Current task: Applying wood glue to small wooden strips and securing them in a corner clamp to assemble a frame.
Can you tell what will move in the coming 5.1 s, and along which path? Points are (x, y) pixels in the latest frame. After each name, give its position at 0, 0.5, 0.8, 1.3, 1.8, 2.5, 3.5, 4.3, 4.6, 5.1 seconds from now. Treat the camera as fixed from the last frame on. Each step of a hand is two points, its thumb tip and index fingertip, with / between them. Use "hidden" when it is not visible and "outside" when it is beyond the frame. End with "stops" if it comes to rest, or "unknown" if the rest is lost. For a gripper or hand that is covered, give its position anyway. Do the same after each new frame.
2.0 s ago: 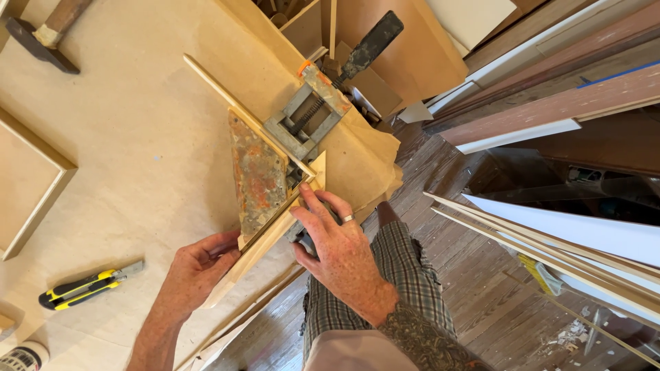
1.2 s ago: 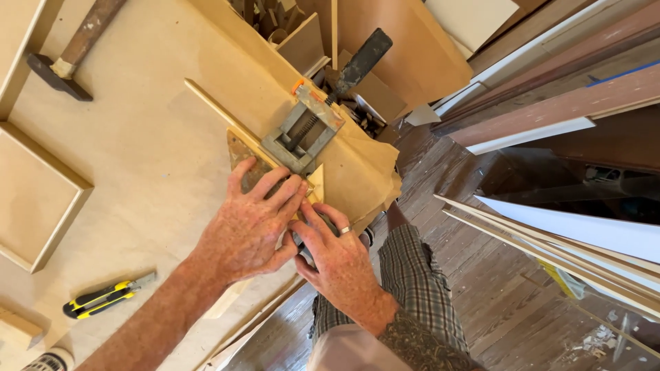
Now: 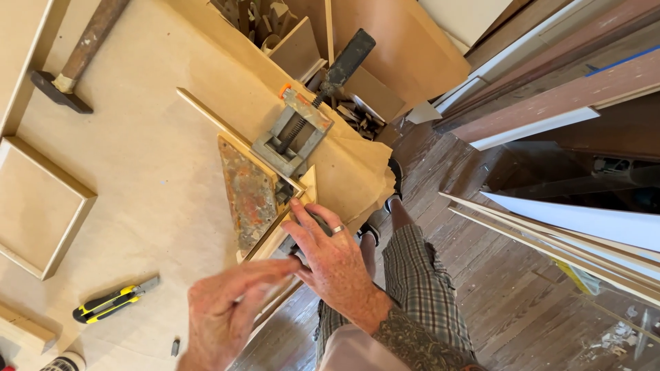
long wide mitered pine strip: (270, 241) (261, 251) (258, 255) (261, 255) (263, 249) stops
left hand: (269, 280)/(280, 278) (270, 247)/(288, 203) (271, 243)/(293, 200) (272, 243)/(293, 198) (271, 240)/(296, 195) (270, 244)/(297, 199) (273, 241)/(297, 200) (275, 240)/(298, 201) (276, 240)/(300, 200) (283, 234)/(304, 197)
right hand: (293, 265)/(286, 225) (291, 254)/(282, 224) (293, 253)/(283, 222) (295, 253)/(284, 222) (350, 296)/(359, 268) (236, 293)/(247, 273) (276, 344)/(280, 309) (384, 299)/(371, 287) (380, 294)/(368, 292) (353, 296)/(372, 304)

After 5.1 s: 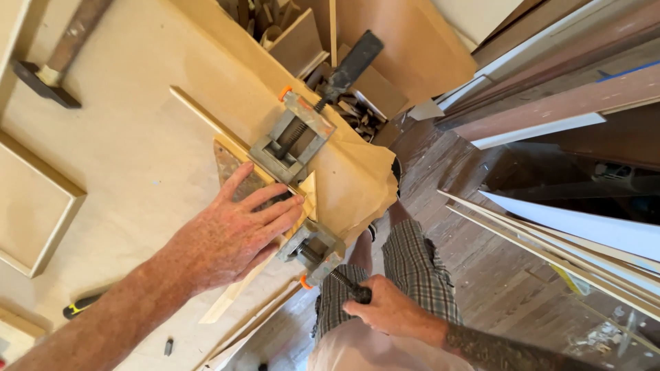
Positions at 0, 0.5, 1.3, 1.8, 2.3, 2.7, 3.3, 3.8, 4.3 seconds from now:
left hand: (276, 247)/(299, 210) (278, 242)/(300, 209) (274, 251)/(294, 216) (296, 343)/(276, 294) unknown
right hand: (346, 307)/(364, 317) (344, 317)/(367, 296) (312, 199)/(321, 182) (308, 353)/(303, 282) (355, 278)/(370, 207) (314, 241)/(325, 181) (312, 248)/(325, 179) (323, 265)/(333, 197) outside

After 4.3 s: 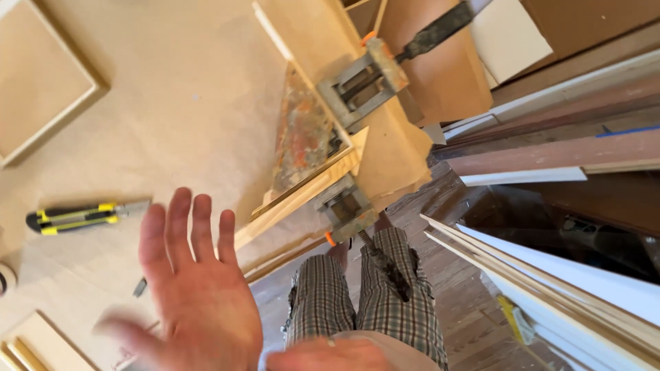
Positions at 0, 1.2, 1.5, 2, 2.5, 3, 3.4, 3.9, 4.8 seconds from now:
metal corner clamp: (332, 144) (319, 132) (324, 129) (317, 133) (306, 130) (337, 129) stops
long wide mitered pine strip: (294, 200) (294, 200) (313, 184) (310, 187) (307, 193) (313, 193) (304, 196) (306, 191) (311, 189)
short thin frame molding strip: (304, 180) hidden hidden hidden hidden (313, 176) (311, 180) (296, 192) (285, 194)
left hand: (201, 240)/(188, 199) (320, 195)/(351, 145) (329, 192)/(355, 141) (327, 193)/(354, 142) (320, 198)/(349, 143) (328, 190)/(355, 141) (259, 211)/(260, 187) (243, 240)/(252, 229) (232, 245)/(241, 237)
right hand: outside/(280, 354) (370, 261)/(377, 280) (374, 262)/(370, 282) (366, 264)/(365, 277) (389, 277)/(380, 282) (332, 217)/(357, 190) (330, 182)/(349, 157) (328, 180)/(349, 152) (329, 181)/(351, 151)

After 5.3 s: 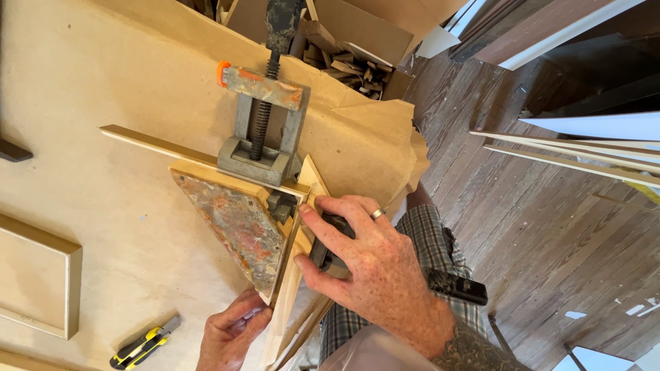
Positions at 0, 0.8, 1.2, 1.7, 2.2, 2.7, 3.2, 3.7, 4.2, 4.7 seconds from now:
metal corner clamp: (279, 205) (279, 205) (279, 205) (279, 205) (279, 205) (279, 205) (273, 193) (272, 200) (273, 207) (285, 212)
long wide mitered pine strip: (291, 265) (291, 259) (295, 257) (292, 260) (294, 260) (291, 258) (296, 253) (297, 256) (303, 247) (314, 227)
thin white-edged frame molding strip: (204, 161) (204, 161) (204, 161) (204, 161) (204, 161) (204, 161) (211, 156) (207, 157) (202, 155) (199, 148)
left hand: (271, 315)/(275, 303) (296, 266)/(301, 199) (303, 267)/(302, 195) (303, 267)/(302, 194) (301, 269)/(303, 195) (300, 268)/(300, 196) (301, 266)/(304, 196) (302, 264)/(303, 198) (303, 257)/(308, 196) (303, 246)/(304, 191)
right hand: (300, 253)/(304, 211) (299, 254)/(308, 216) (300, 257)/(320, 188) (302, 258)/(316, 187) (312, 261)/(326, 205) (445, 312)/(455, 259) (447, 275)/(429, 301) (413, 301)/(418, 276) (410, 290)/(413, 287) (415, 302)/(424, 292)

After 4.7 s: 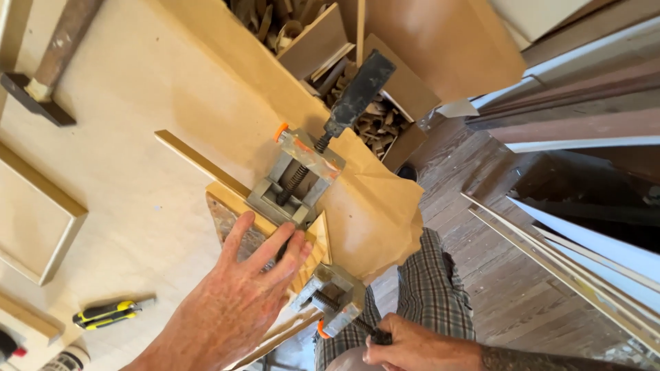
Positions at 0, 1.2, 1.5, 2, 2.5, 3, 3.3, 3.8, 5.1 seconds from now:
long wide mitered pine strip: (303, 273) (260, 307) stops
small gray strip of brad nails: hidden outside outside outside outside outside outside (173, 357) (173, 357)
tiny brad nail: hidden hidden hidden hidden hidden hidden outside outside (358, 326)
left hand: (291, 294)/(307, 247) outside outside (185, 359)/(177, 358) outside outside outside outside (341, 366)/(332, 359)
right hand: (367, 358)/(377, 348) outside/(302, 352) outside outside outside outside outside outside (377, 298)/(374, 299)

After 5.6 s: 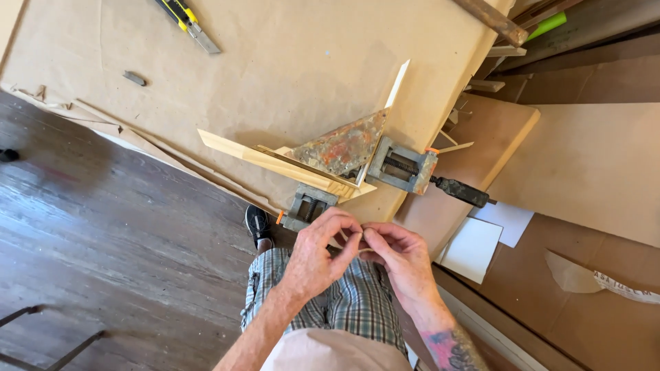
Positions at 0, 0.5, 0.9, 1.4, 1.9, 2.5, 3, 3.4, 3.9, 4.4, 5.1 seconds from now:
tiny brad nail: (362, 233) (366, 241) (372, 251) (379, 254) (371, 250) (366, 244) (365, 219) (357, 185) (361, 184) hidden hidden
wooden-handled hammer: (481, 12) (481, 12) (481, 12) (481, 12) (481, 12) (481, 12) (481, 12) (481, 12) (481, 12) (482, 11) (444, 235)
left hand: (360, 243)/(359, 241) (360, 245)/(365, 239) (367, 252)/(367, 248) (373, 257)/(376, 256) (369, 256)/(370, 254) (362, 251)/(355, 230) (356, 220)/(361, 210) (350, 187)/(347, 189) (357, 190)/(350, 192) (349, 183)/(346, 189) (349, 186)/(347, 190)
right hand: (368, 245)/(363, 237) (370, 241)/(370, 226) (375, 263)/(376, 250) (377, 262)/(384, 255) (374, 259)/(370, 248) (369, 251)/(365, 241) (375, 223)/(367, 217) (367, 187)/(363, 183) (372, 185)/(369, 182) (469, 28)/outside (450, 288)/(455, 260)

